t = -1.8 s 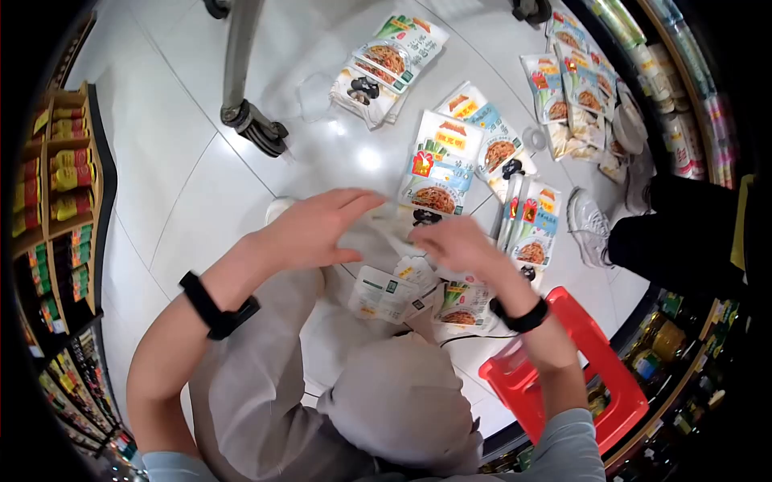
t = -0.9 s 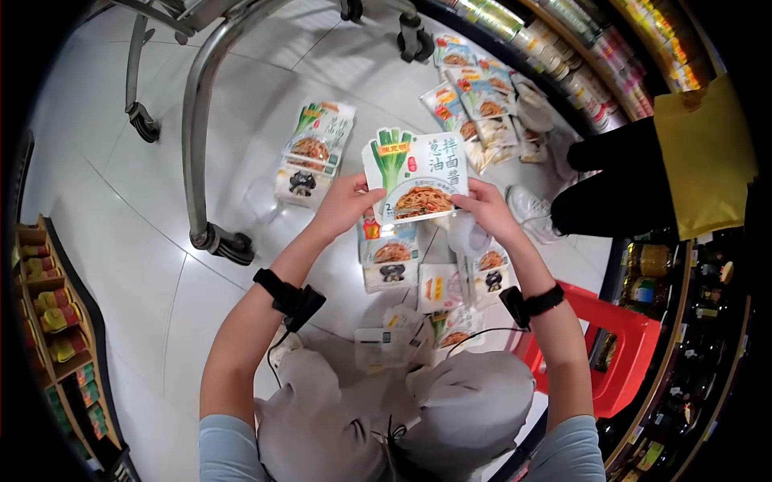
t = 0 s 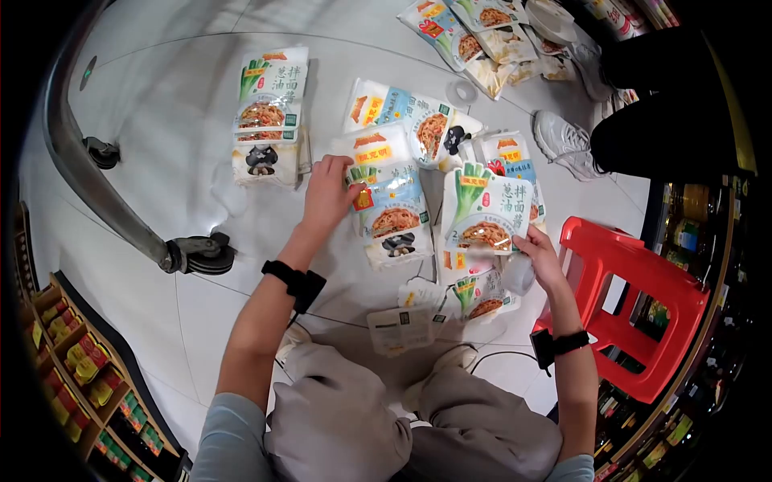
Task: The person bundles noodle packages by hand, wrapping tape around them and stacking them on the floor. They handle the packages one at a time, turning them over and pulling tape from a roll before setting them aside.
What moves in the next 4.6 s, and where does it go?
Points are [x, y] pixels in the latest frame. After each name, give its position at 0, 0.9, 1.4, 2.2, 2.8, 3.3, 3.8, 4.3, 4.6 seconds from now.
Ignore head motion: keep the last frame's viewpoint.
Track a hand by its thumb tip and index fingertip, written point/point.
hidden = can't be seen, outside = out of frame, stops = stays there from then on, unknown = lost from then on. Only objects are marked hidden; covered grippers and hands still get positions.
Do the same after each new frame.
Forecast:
green and white scallion sauce pouch: [487, 211] [373, 190] stops
roll of clear tape: [516, 272] [459, 230] [433, 267] [418, 262] [455, 220] [467, 230] [447, 218] [469, 225] [461, 228]
left hand: [361, 183]/[353, 168] [356, 214]/[337, 196] [408, 238]/[409, 237] [296, 206]/[311, 205] [340, 217]/[328, 185] [330, 229]/[328, 216] [348, 235]/[347, 233] [286, 204]/[291, 205] [262, 210]/[266, 204]
right hand: [516, 234]/[509, 224] [454, 180]/[453, 190] [430, 195]/[423, 207] [433, 247]/[416, 259] [436, 204]/[423, 174] [455, 230]/[437, 208] [432, 210]/[418, 184] [461, 227]/[466, 212] [469, 233]/[449, 229]

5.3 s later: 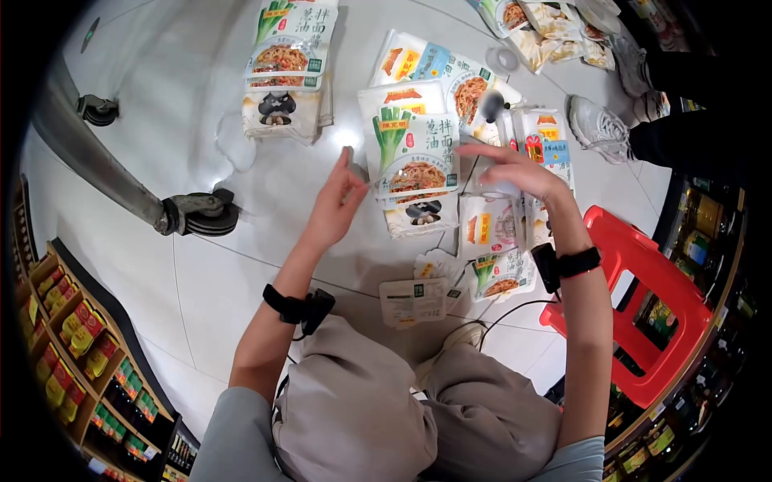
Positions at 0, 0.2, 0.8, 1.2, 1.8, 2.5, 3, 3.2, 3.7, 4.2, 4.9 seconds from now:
green and white scallion sauce pouch: [415, 153] [415, 153] [415, 153] [415, 153] [415, 153] [415, 153] [411, 157] [408, 155] [411, 154] [432, 174] [464, 217]
white noodle package with blue band: [413, 163] [413, 163] [413, 163] [413, 163] [413, 163] [413, 163] [412, 165] [410, 163] [413, 162] [428, 185] [452, 226]
roll of clear tape: [501, 181] [488, 175] [509, 168] [495, 164] hidden hidden hidden hidden hidden hidden hidden
left hand: [363, 184]/[361, 185] [378, 194]/[375, 194] [358, 189]/[357, 188] [316, 173]/[313, 177] [342, 168]/[348, 162] [340, 170]/[340, 165] [365, 169]/[365, 171] [370, 160]/[370, 164] [372, 161]/[372, 162] [377, 161]/[387, 161] [397, 192]/[413, 179]
right hand: [485, 176]/[460, 152] [477, 170]/[456, 143] [498, 166]/[484, 158] [481, 163]/[483, 160] [469, 145]/[466, 143] [460, 149]/[452, 141] [451, 135]/[445, 129] [459, 144]/[452, 140] [461, 146]/[454, 141] [473, 180]/[455, 175] [488, 230]/[464, 216]

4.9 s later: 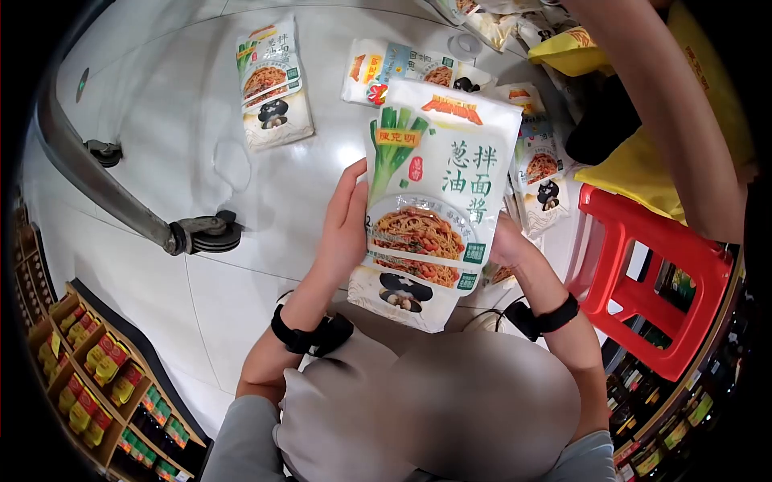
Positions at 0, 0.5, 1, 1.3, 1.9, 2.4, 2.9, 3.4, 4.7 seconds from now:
green and white scallion sauce pouch: [431, 193] [444, 236] [443, 243] [438, 201] [429, 227] [433, 246] [426, 250] [413, 268] [462, 235]
white noodle package with blue band: [432, 208] [437, 247] [441, 249] [429, 229] [424, 238] [425, 255] [429, 249] [415, 260] [460, 240]
left hand: [363, 180]/[379, 167] [373, 198]/[393, 185] [360, 201]/[373, 213] [340, 234]/[319, 183] [321, 218]/[308, 218] [335, 216]/[340, 213] [346, 224]/[352, 230] [350, 228]/[375, 217] [346, 215]/[351, 233]
right hand: [467, 206]/[444, 198] [464, 250]/[445, 236] outside [397, 186]/[381, 150] [402, 215]/[390, 177] [414, 237]/[405, 195] outside [450, 280]/[437, 250] [472, 243]/[449, 228]

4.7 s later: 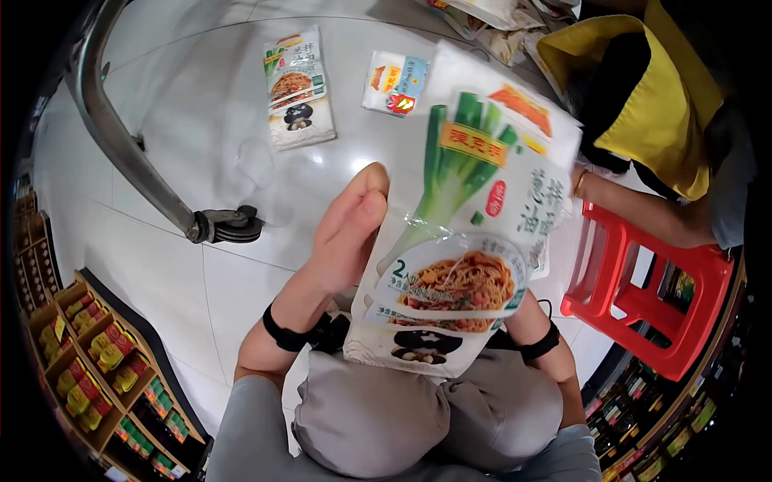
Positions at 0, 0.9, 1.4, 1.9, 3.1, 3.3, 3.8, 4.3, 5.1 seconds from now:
green and white scallion sauce pouch: [470, 223] [474, 239] [463, 238] [433, 241] [411, 199] [410, 207] [440, 212] [472, 340] [481, 338]
white noodle package with blue band: [468, 229] [461, 235] [456, 233] [438, 229] [425, 201] [429, 215] [459, 218] [446, 338] [448, 334]
left hand: [377, 189]/[377, 209] [419, 227]/[414, 208] [397, 244]/[403, 228] [377, 255]/[405, 227] unknown
right hand: [479, 233]/[459, 220] [447, 235]/[430, 227] [447, 241]/[430, 232] [449, 248]/[434, 241] [441, 219]/[430, 200] [438, 257]/[420, 234] [452, 277]/[451, 265] [461, 232]/[464, 221] [525, 292]/[516, 268]

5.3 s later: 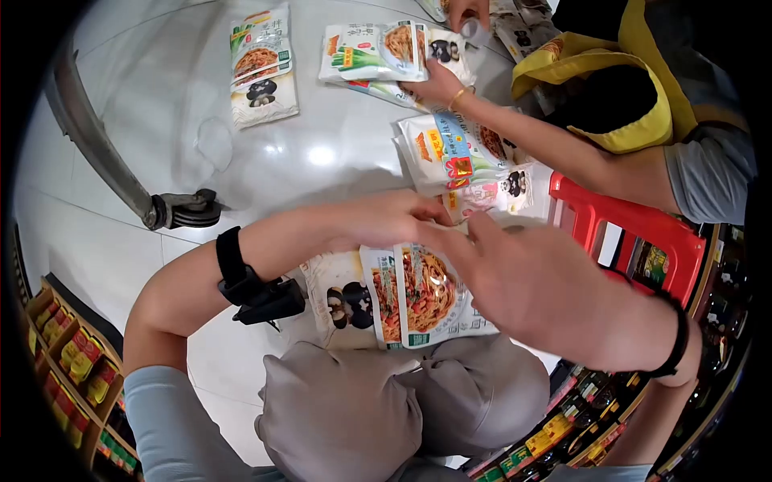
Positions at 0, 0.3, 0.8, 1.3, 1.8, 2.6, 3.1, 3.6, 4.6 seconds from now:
green and white scallion sauce pouch: [444, 301] [443, 186] [424, 163] [429, 206] [453, 298] [444, 290] [441, 300] [420, 254] [384, 177]
white noodle package with blue band: [404, 295] [420, 213] [419, 179] [442, 208] [425, 296] [417, 292] [415, 300] [397, 265] [386, 195]
roll of clear tape: hidden [495, 201] [554, 238] [492, 207] [432, 182] [454, 154] [447, 168] [497, 320] [493, 240]
left hand: [452, 244]/[452, 233] [421, 158]/[421, 163] [370, 137]/[380, 140] [358, 153]/[393, 146] [439, 256]/[437, 251] [429, 257]/[428, 242] [431, 273]/[431, 260] [399, 227]/[401, 226] [325, 164]/[355, 164]
right hand: [497, 286]/[470, 235] [492, 256]/[493, 209] [551, 242]/[546, 239] [488, 226]/[478, 203] [441, 213]/[406, 170] [455, 186]/[427, 110] [445, 200]/[417, 128] [508, 352]/[467, 296] [485, 222]/[476, 227]

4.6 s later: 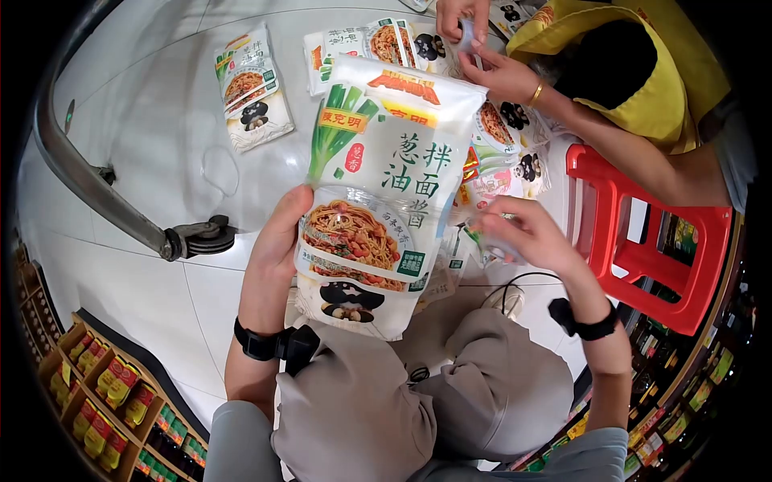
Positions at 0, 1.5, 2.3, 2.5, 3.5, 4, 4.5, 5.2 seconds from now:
green and white scallion sauce pouch: [372, 187] [389, 183] [419, 191] [410, 190] [277, 214] [303, 214] [298, 206] [266, 178]
white noodle package with blue band: [376, 205] [385, 207] [412, 212] [406, 214] [319, 209] [346, 213] [353, 214] [362, 219]
left hand: [307, 184]/[342, 177] [332, 236]/[328, 191] [368, 249]/[401, 225] [347, 215]/[350, 172] [333, 166]/[378, 159] [375, 186]/[417, 167] [375, 179]/[419, 204] [373, 193]/[393, 218]
right hand: [489, 220]/[481, 226] [418, 204]/[405, 185] [436, 198]/[409, 190] [434, 212]/[415, 195] [394, 193]/[395, 192] [396, 195]/[394, 197] [409, 199]/[392, 198] [376, 202]/[371, 198]

